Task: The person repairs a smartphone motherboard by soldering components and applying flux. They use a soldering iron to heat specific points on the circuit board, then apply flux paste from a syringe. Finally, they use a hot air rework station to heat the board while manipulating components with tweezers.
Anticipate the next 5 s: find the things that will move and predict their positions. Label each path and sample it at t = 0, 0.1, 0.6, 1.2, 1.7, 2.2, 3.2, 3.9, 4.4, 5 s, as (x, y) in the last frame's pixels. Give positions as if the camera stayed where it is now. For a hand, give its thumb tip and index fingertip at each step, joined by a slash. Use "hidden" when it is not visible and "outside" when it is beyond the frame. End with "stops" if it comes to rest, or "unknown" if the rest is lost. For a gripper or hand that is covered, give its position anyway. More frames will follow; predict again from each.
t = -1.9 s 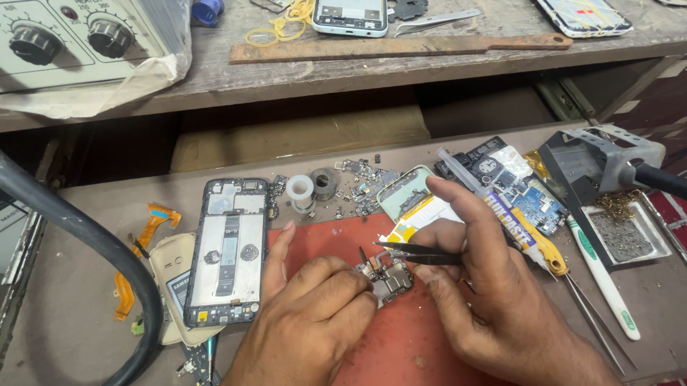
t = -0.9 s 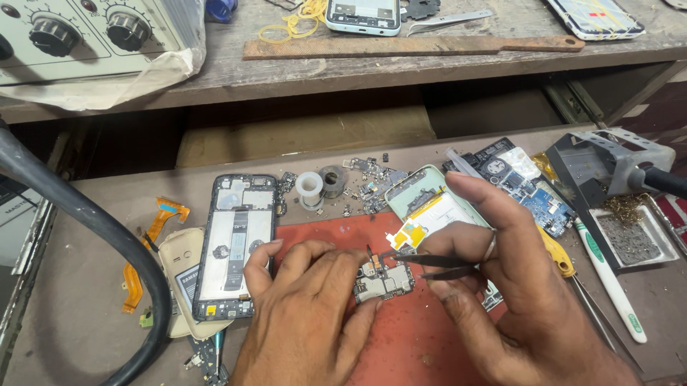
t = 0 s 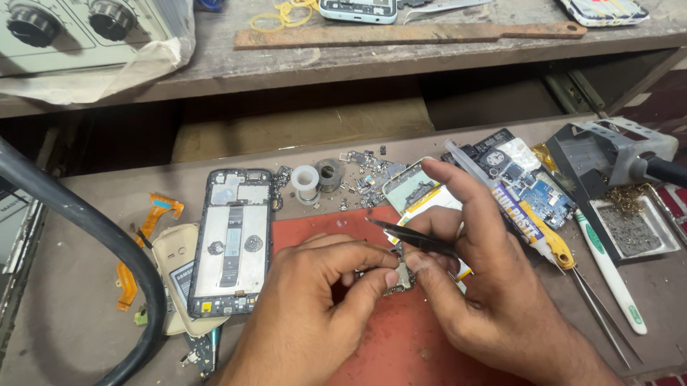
small phone motherboard with silver shields: (395, 274) (394, 276) (385, 275) (386, 276) (384, 276) (394, 278) (457, 269) (457, 269) hidden hidden
black tweezers: (414, 236) (414, 236) (450, 219) (486, 258) stops
blue-handled soldering iron: (671, 174) (671, 174) (671, 174) (671, 174) (671, 174) (671, 174) (671, 174) outside outside outside
left hand: (390, 278)/(389, 268) (378, 276)/(383, 264) (358, 276)/(361, 269) (364, 280)/(363, 275) (364, 288)/(368, 278) (366, 264)/(369, 253) (464, 222)/(467, 210) (685, 174)/outside (640, 153)/(653, 139) (636, 153)/(655, 137)
right hand: (417, 268)/(431, 169) (410, 266)/(424, 171) (457, 237)/(455, 210) (417, 280)/(409, 253) (411, 285)/(403, 275) (562, 232)/(556, 227) outside outside outside outside

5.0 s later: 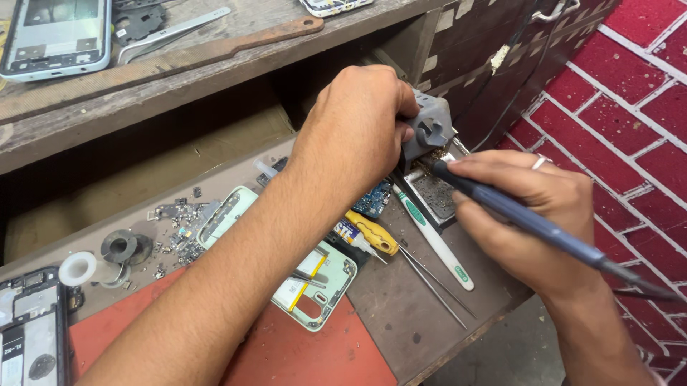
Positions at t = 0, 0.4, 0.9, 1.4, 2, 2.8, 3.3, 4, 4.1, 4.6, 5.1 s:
blue-handled soldering iron: (523, 218) (526, 215) (542, 212) (555, 206) (556, 206) (531, 207) (541, 194) (568, 208) (586, 216) (482, 273) (358, 266)
left hand: (406, 127)/(415, 107) (407, 128)/(415, 109) (407, 132)/(415, 108) (408, 131)/(415, 107) (406, 133)/(414, 109) (408, 130)/(413, 107) (407, 129)/(412, 108) (406, 130)/(411, 110) (409, 128)/(414, 106) (248, 129)/(250, 89) (16, 290)/(7, 242)
right hand: (463, 197)/(456, 167) (451, 191)/(445, 170) (456, 195)/(452, 169) (464, 195)/(460, 166) (463, 193)/(461, 163) (460, 183)/(458, 156) (459, 189)/(458, 159) (497, 200)/(500, 168) (537, 209)/(537, 177) (500, 251)/(479, 213) (382, 237)/(362, 216)

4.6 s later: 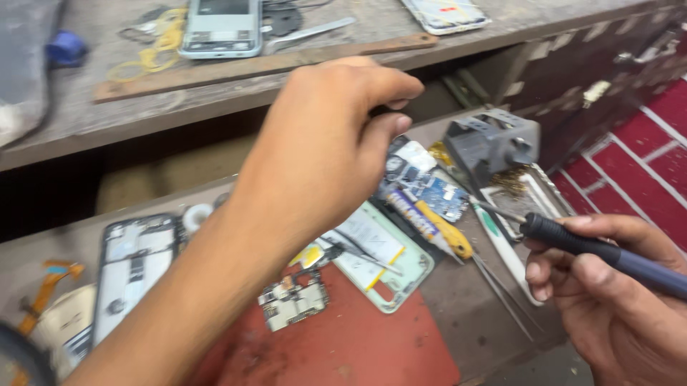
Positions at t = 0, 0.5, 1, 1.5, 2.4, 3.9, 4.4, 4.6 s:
blue-handled soldering iron: (628, 263) (506, 240) (486, 245) (485, 255) (487, 255) stops
white plastic solder wire spool: (198, 219) (201, 218) (204, 216) (208, 215) (321, 230) (199, 224) stops
left hand: (404, 115)/(416, 83) (188, 213)/(190, 174) (227, 222)/(225, 178) (203, 227)/(187, 203) (315, 262)/(320, 198) (196, 232)/(183, 204) (194, 248)/(187, 200) (188, 251)/(178, 176)
right hand: (599, 267)/(583, 228) (475, 236)/(454, 214) (454, 237)/(435, 221) (448, 248)/(431, 227) (453, 251)/(435, 235) (459, 249)/(441, 232) stops

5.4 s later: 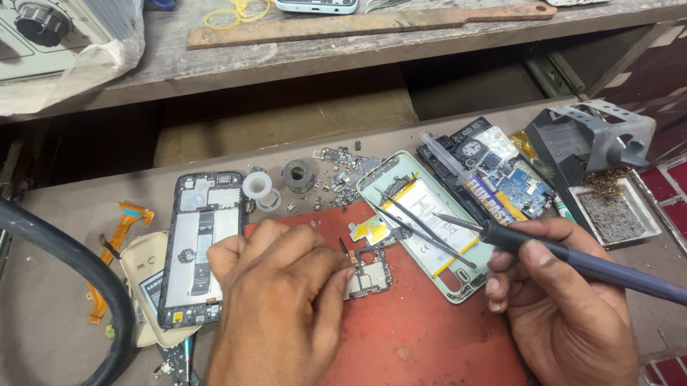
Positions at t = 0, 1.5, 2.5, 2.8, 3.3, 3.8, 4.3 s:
blue-handled soldering iron: (582, 263) (468, 299) (430, 306) (461, 294) (479, 336) (480, 343) (476, 341)
left hand: (342, 280)/(344, 272) (340, 292)/(339, 287) (341, 300)/(348, 280) (340, 296)/(344, 285) (342, 295)/(339, 290) stops
right hand: (544, 251)/(522, 228) (416, 286)/(416, 257) (376, 287)/(373, 269) (408, 270)/(414, 231) (420, 313)/(427, 273) (413, 319)/(416, 287) (407, 318)/(414, 289)

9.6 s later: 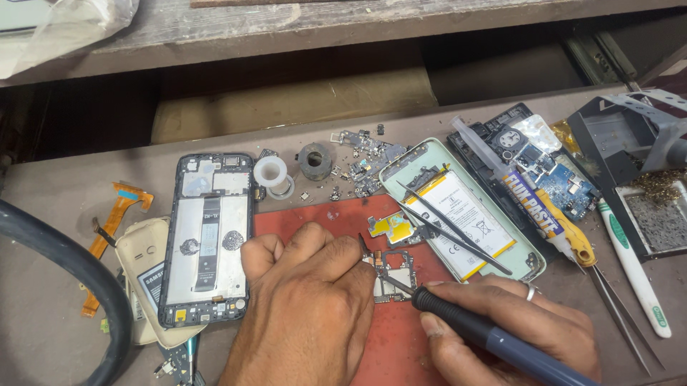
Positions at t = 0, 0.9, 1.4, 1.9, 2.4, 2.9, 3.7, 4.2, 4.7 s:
small phone motherboard with silver shields: (389, 277) (389, 276) (384, 276) (380, 277) (374, 278) (377, 276) (379, 279) (404, 287) (420, 290)
blue-handled soldering iron: (505, 345) (509, 344) (510, 342) (512, 341) (522, 342) (527, 341) (538, 327) (545, 314) (552, 321)
left hand: (370, 293)/(362, 293) (369, 295)/(361, 293) (363, 291)/(359, 281) (347, 293)/(355, 269) (338, 284)/(354, 251) (349, 272)/(346, 242) (367, 314)/(352, 248) (389, 332)/(385, 258) (436, 328)/(413, 262)
right hand: (433, 317)/(442, 284) (435, 314)/(445, 284) (435, 314)/(442, 279) (440, 314)/(443, 277) (446, 311)/(450, 276) (451, 311)/(455, 276) (481, 291)/(478, 250) (464, 291)/(481, 242) (460, 297)/(485, 253)

